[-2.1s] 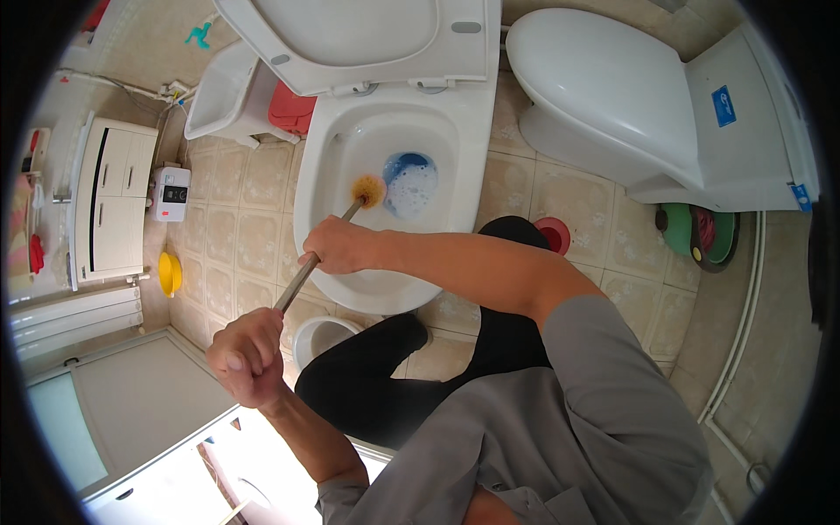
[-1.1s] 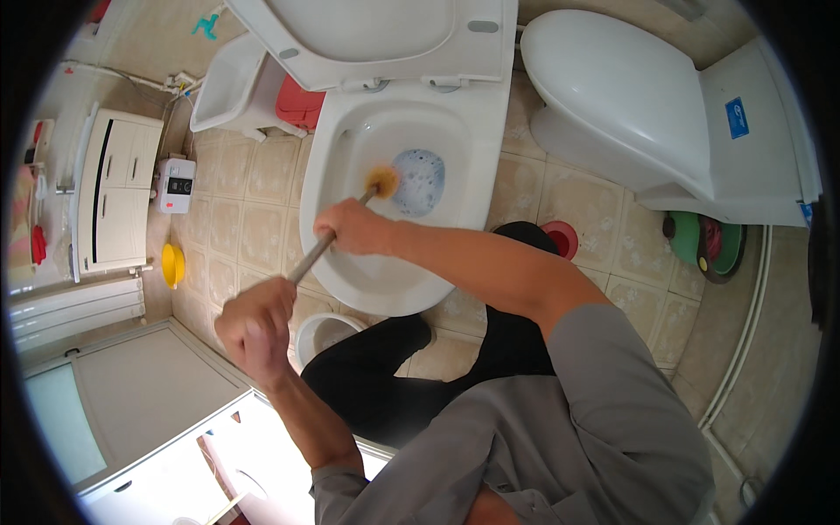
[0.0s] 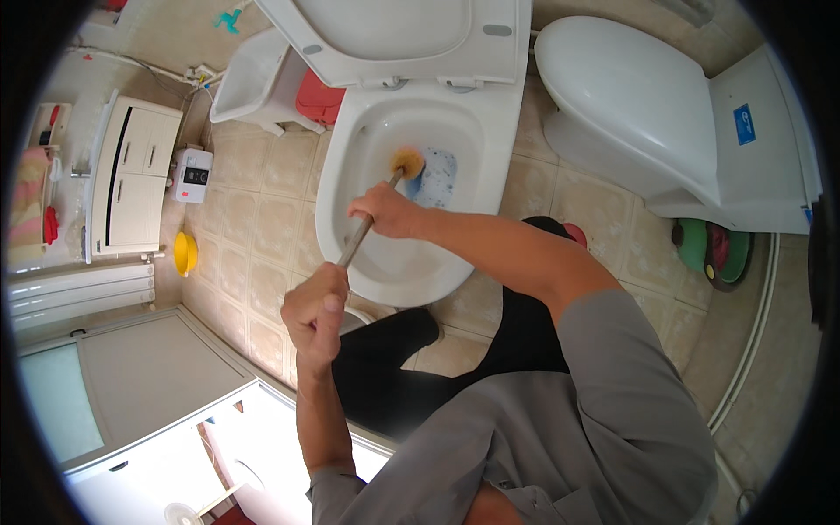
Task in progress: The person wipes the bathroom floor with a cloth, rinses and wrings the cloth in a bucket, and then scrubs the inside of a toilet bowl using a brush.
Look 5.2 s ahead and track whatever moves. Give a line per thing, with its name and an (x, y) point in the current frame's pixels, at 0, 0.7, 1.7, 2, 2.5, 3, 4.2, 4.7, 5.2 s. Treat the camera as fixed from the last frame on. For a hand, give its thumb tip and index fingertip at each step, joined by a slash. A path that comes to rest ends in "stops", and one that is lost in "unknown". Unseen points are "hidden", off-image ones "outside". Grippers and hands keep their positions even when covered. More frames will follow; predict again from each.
toilet brush with pink grip: (366, 223) (358, 250) (355, 238) (359, 248) (360, 236) (368, 224) (375, 273) (376, 270) (380, 262)
left hand: (347, 310)/(336, 325) (337, 319)/(333, 336) (320, 333)/(315, 347) (342, 330)/(331, 344) (347, 315)/(332, 334) (338, 303)/(332, 322) (368, 347)/(367, 370) stops
right hand: (365, 224)/(355, 224) (361, 238)/(352, 241) (351, 244)/(346, 245) (357, 237)/(357, 238) (358, 234)/(357, 234) (362, 227)/(364, 227) (367, 265)/(370, 265) (367, 267)/(367, 266) (370, 264)/(374, 264)

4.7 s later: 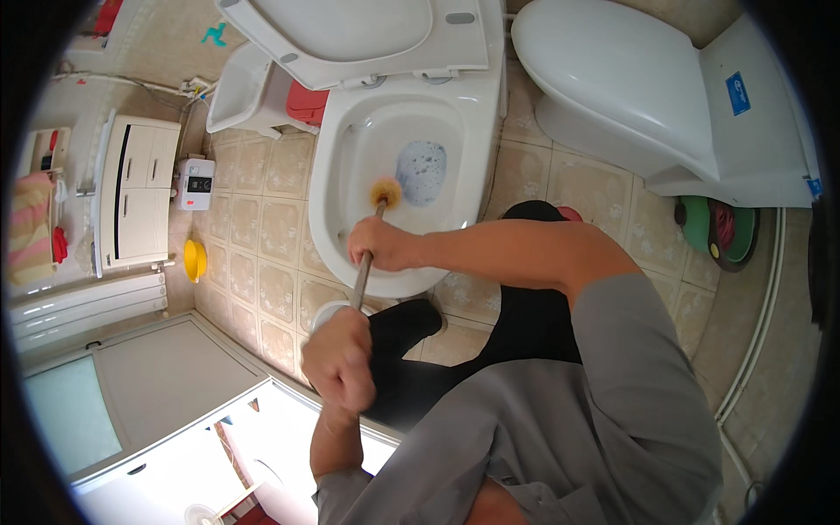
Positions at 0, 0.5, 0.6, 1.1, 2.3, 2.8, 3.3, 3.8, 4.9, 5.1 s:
toilet brush with pink grip: (366, 259) (370, 251) (365, 269) (373, 275) (375, 252) (386, 233) (380, 242) (365, 208) (441, 191) (446, 195)
left hand: (346, 334)/(353, 355) (347, 335)/(354, 356) (350, 340)/(358, 359) (361, 365)/(370, 379) (387, 350)/(381, 363) (389, 333)/(384, 347) (385, 329)/(382, 344) (298, 253)/(328, 272) (471, 285)/(454, 249) (491, 285)/(480, 233)
right hand: (363, 256)/(363, 255) (367, 253)/(369, 253) (367, 252)/(370, 251) (370, 268)/(372, 269) (379, 248)/(382, 249) (391, 238)/(393, 238) (395, 228)/(395, 230) (390, 203)/(387, 204) (471, 183)/(476, 181) (457, 182)/(451, 176)

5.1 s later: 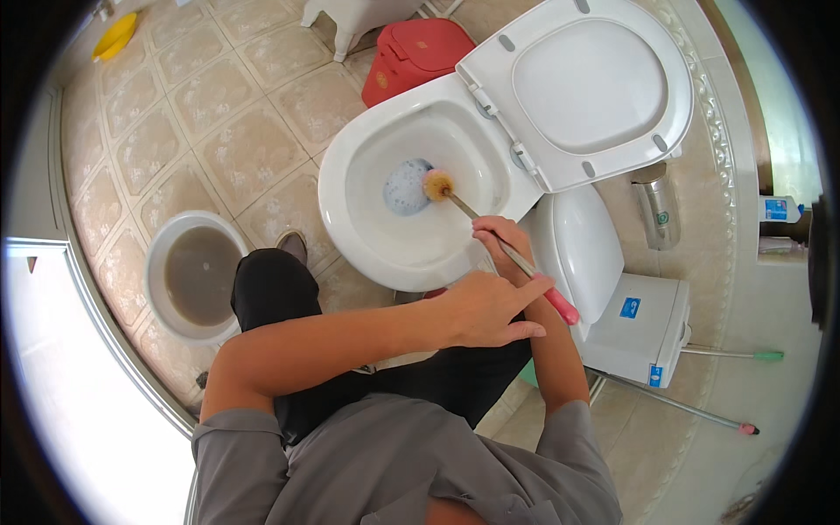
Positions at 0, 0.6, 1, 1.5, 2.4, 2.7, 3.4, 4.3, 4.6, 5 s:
toilet brush with pink grip: (500, 241) (490, 260) (476, 265) (476, 268) (464, 265) (461, 263) (494, 233) (490, 272) (488, 277) (484, 275)
left hand: (535, 323)/(539, 288) (530, 347)/(548, 319) (501, 366)/(542, 337) (486, 371)/(530, 342) (485, 371)/(518, 338) (483, 371)/(518, 344) (476, 370)/(479, 362) (478, 255)/(497, 270) (478, 252)/(492, 274) (477, 251)/(484, 280)
right hand: (484, 232)/(483, 225) (518, 249)/(494, 256) (493, 280)/(479, 280) (491, 279)/(475, 281) (561, 268)/(505, 258) (503, 296)/(476, 300) (519, 271)/(506, 260) (514, 341)/(512, 323) (519, 363)/(531, 349) (511, 354)/(511, 351)

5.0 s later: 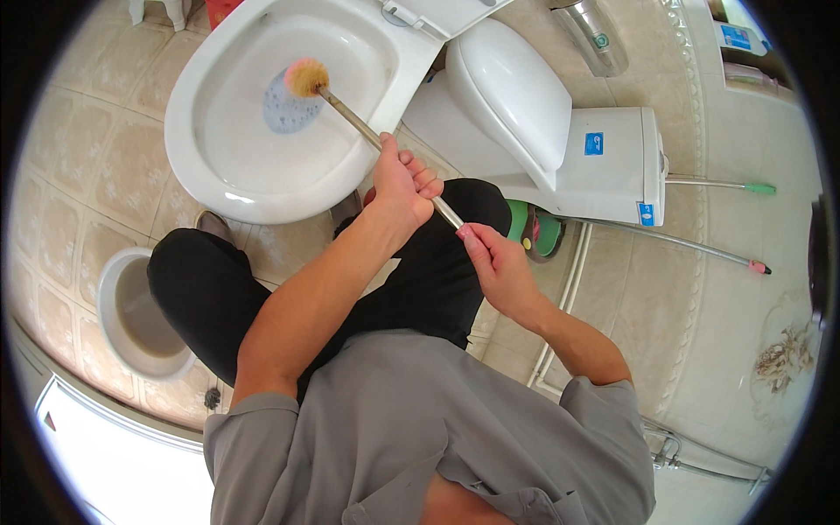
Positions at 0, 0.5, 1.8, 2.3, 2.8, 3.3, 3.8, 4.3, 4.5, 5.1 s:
toilet brush with pink grip: (396, 157) (404, 150) (403, 125) (363, 115) (421, 106) (374, 100) (332, 146) (327, 166) (325, 175) (321, 191)
left hand: (381, 134)/(401, 163) (382, 130)/(403, 150) (413, 193)/(406, 208) (397, 253)/(383, 245) (353, 258)/(357, 254) (350, 258)/(354, 256) (347, 261)/(348, 259) (347, 268)/(349, 262) (338, 276)/(341, 271) (326, 288)/(328, 284)
right hand: (465, 239)/(465, 234) (461, 203)/(441, 219) (458, 161)/(442, 162) (388, 128)/(374, 138) (481, 131)/(447, 129) (404, 111)/(395, 120) (356, 185)/(349, 154) (347, 200)/(337, 171) (345, 206)/(333, 169) (334, 219)/(324, 179)

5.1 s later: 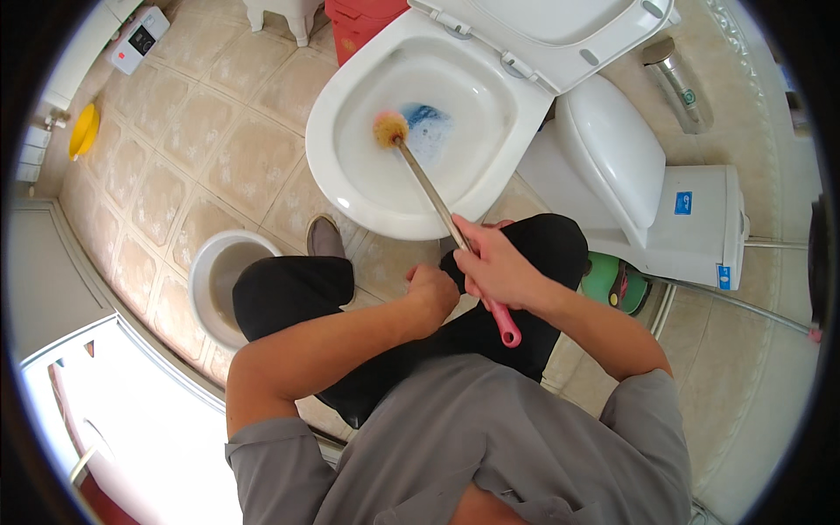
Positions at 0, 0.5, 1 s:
toilet brush with pink grip: (446, 218) (453, 185) (482, 178)
right hand: (456, 244)/(449, 208) (454, 219)/(451, 187) (493, 207)/(480, 177)

